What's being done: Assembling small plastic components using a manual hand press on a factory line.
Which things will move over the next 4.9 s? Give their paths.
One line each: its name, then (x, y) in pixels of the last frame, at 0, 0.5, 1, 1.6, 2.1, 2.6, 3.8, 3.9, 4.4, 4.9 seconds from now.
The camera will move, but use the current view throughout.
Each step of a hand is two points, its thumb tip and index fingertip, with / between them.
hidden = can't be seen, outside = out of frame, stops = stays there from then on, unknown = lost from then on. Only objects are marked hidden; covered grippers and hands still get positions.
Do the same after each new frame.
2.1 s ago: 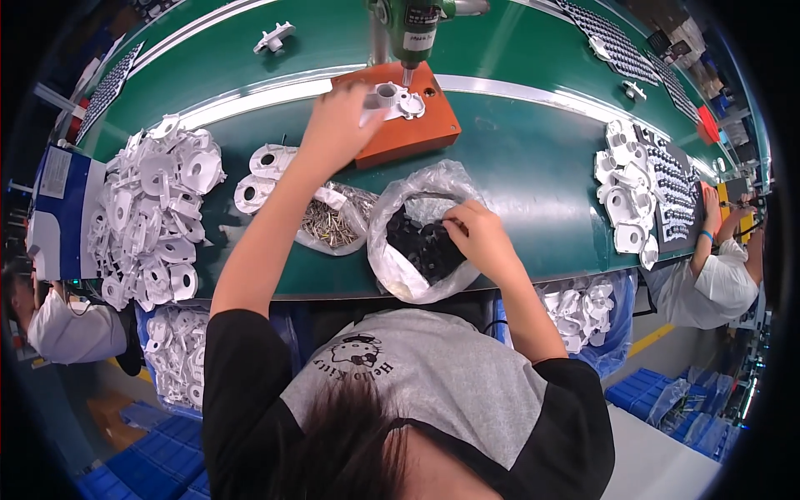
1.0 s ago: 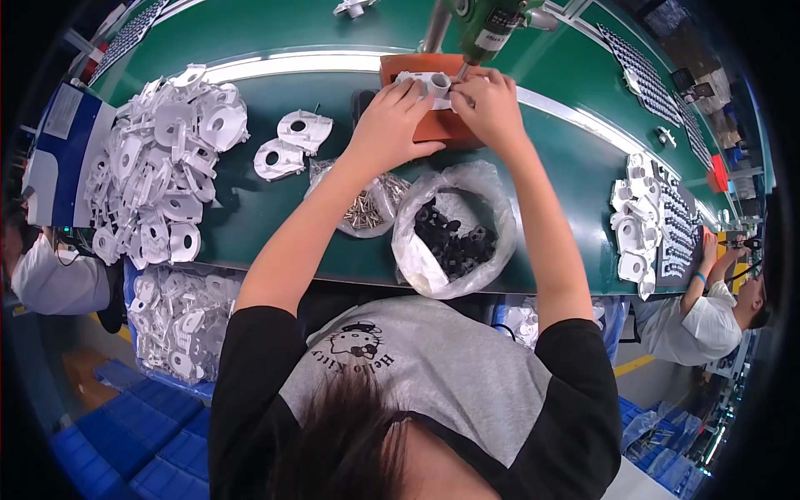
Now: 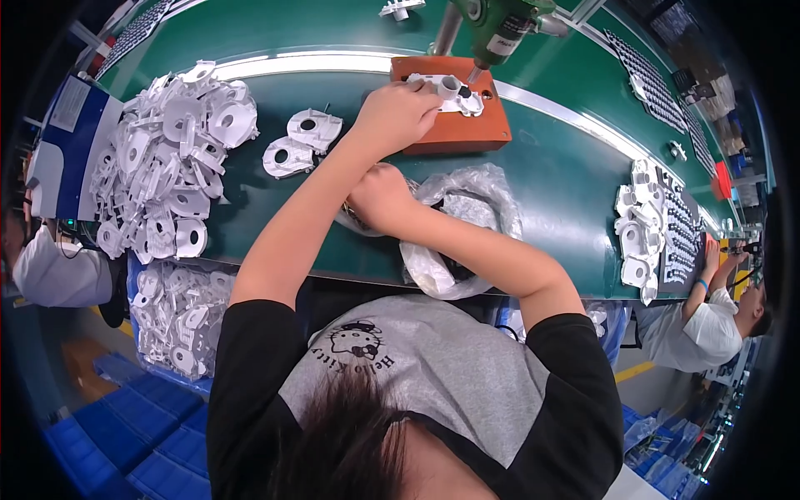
white plastic housing assembly: (446, 94) (454, 93) (450, 86) (443, 76) (423, 62) (512, 60) (553, 118) (498, 91) outside outside
white housing half with tube socket: hidden hidden hidden hidden hidden hidden (634, 237) (617, 228) (614, 234) (600, 222)
small black plastic insert: (465, 91) (465, 91) (465, 91) (465, 91) (465, 91) (465, 91) (445, 82) hidden hidden hidden
small metal pin: hidden (397, 182) (473, 84) (468, 87) (461, 90) hidden hidden hidden hidden hidden
left hand: (430, 110)/(432, 104) (447, 124)/(438, 100) (458, 147)/(449, 106) (458, 146)/(446, 106) (450, 152)/(438, 108) (457, 150)/(445, 105) (420, 90)/(418, 67) (384, 69)/(381, 66) (360, 59)/(344, 34) (242, 123)/(241, 102)
right hand: (351, 194)/(352, 187) (404, 187)/(404, 182) (475, 83)/(477, 85) (467, 84)/(471, 80) outside unknown

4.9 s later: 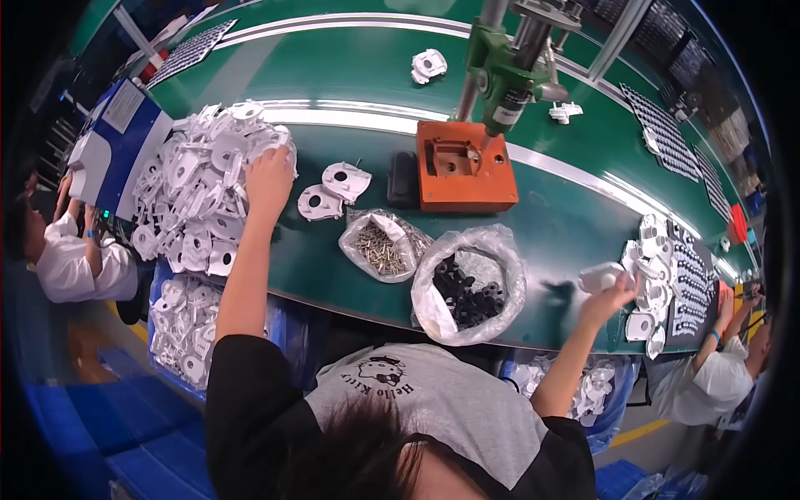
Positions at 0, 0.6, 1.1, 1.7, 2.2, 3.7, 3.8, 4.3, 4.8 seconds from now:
white housing half with tube socket: (604, 278) (546, 265) (483, 242) (489, 230) (471, 205) (462, 157) stops
flat white housing cover: (271, 147) (284, 125) (454, 231) (473, 232) (468, 212) (459, 162) stops
left hand: (283, 165)/(284, 146) (270, 131)/(272, 121) (451, 230)/(463, 213) (441, 232)/(443, 223) (436, 197)/(436, 193) (460, 209)/(459, 160) (459, 207)/(455, 158) (455, 203)/(459, 163) (460, 191)/(453, 163)
right hand: (623, 273)/(633, 270) (559, 257)/(557, 224) (447, 267)/(494, 190) (467, 225)/(502, 180) (505, 239)/(521, 207) (487, 155)/(486, 152) (483, 159)/(483, 156) (483, 174)/(486, 156) (379, 255)/(379, 248)

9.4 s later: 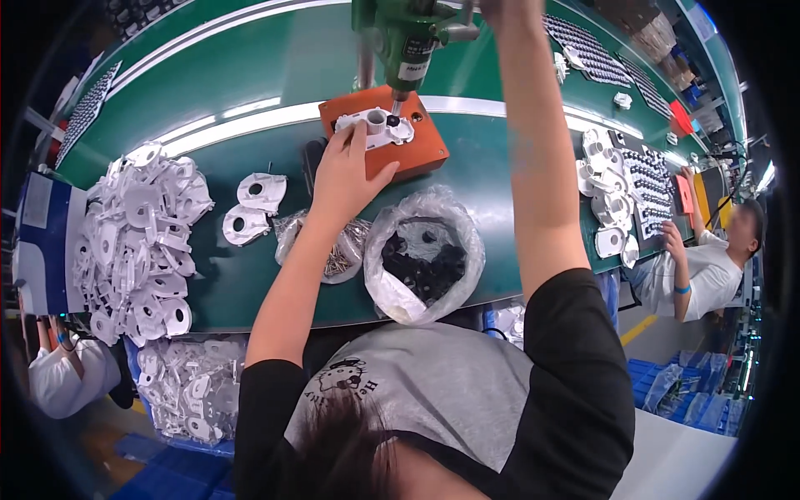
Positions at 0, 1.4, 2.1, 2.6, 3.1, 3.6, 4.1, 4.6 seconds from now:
metal press lever with red knob: (469, 11) (448, 3) (448, 3) (448, 3) (448, 3) (448, 3) hidden hidden
white housing half with tube socket: (375, 127) (256, 55) stops
flat white housing cover: (374, 134) (258, 56) stops
white housing half with tube socket: hidden (579, 189) (553, 213) (416, 202) (402, 207) (411, 201) (420, 204) (417, 210)
flat white housing cover: hidden hidden (188, 190) (335, 190) (377, 204) (401, 204) (410, 207) (409, 212)
left hand: (387, 165)/(356, 122) (225, 174)/(207, 146) (185, 174)/(177, 174) (349, 235)/(327, 205) (372, 243)/(367, 231) (382, 243)/(384, 203) (393, 247)/(398, 204) (393, 244)/(401, 205)
right hand: outside (554, 182)/(571, 179) (568, 194)/(564, 182) (420, 199)/(414, 153) (408, 184)/(408, 156) (417, 180)/(419, 161) (424, 182)/(426, 160) (427, 181)/(416, 167)

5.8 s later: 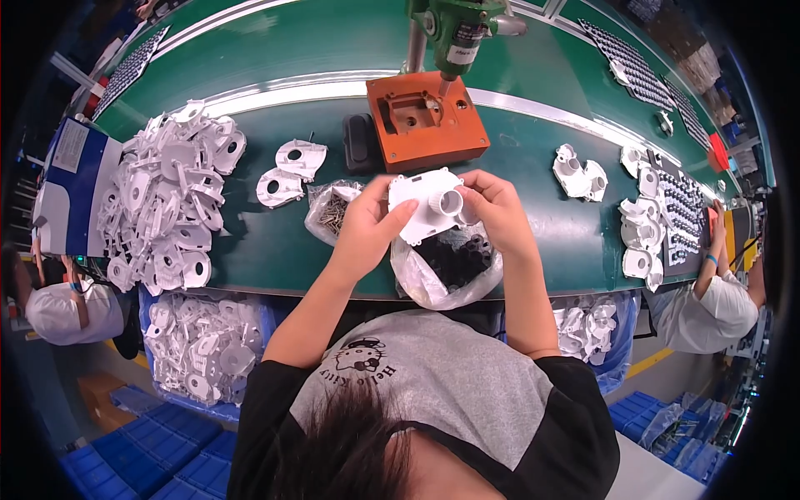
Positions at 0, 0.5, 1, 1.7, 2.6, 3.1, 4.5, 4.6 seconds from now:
white housing half with tube socket: (431, 204) (453, 180) (440, 135) (423, 108) stops
flat white housing cover: (422, 210) (447, 186) (437, 141) (421, 114) stops
small black plastic insert: hidden hidden hidden (478, 161) (438, 102) stops
left hand: (413, 201)/(405, 175) (437, 203)/(449, 176) (417, 154)/(417, 141) (425, 140)/(417, 121) (407, 127)/(422, 119) (413, 129)/(429, 119) (436, 157)/(425, 117) (435, 156)/(424, 116)
right hand: (457, 185)/(451, 189) (471, 179)/(461, 170) (478, 196)/(477, 189) (481, 169)/(478, 158) (452, 113)/(450, 100) (371, 221)/(368, 213) (451, 98)/(459, 95) (449, 100)/(456, 96)

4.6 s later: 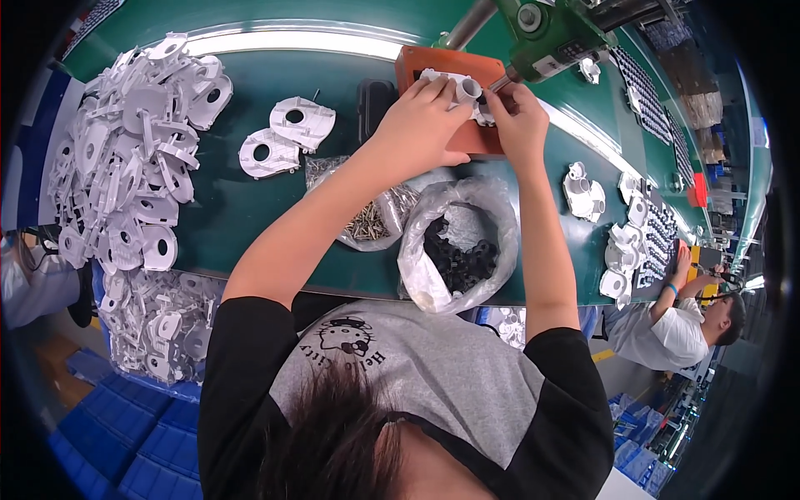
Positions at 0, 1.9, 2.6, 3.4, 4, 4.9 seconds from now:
metal press lever with red knob: hidden (625, 134) (668, 136) (592, 17) stops
white housing half with tube socket: (462, 94) (454, 98) (447, 90) outside stops
flat white housing cover: (460, 100) (462, 104) (455, 102) outside outside hidden
white housing half with tube socket: (576, 187) (576, 187) (576, 187) (576, 187) (589, 201) (567, 167)
flat white housing cover: hidden hidden hidden hidden (146, 104) (408, 146)
left hand: (460, 150)/(460, 105) (457, 159)/(459, 111) (452, 106)/(442, 67) (344, 35)/(317, 7) (163, 117)/(136, 107) (378, 175)/(378, 118)
right hand: (488, 92)/(494, 89) (659, 229)/(645, 248) (712, 218)/(698, 199) (557, 202)/(582, 185) (586, 206)/(605, 199) (562, 207)/(543, 160)

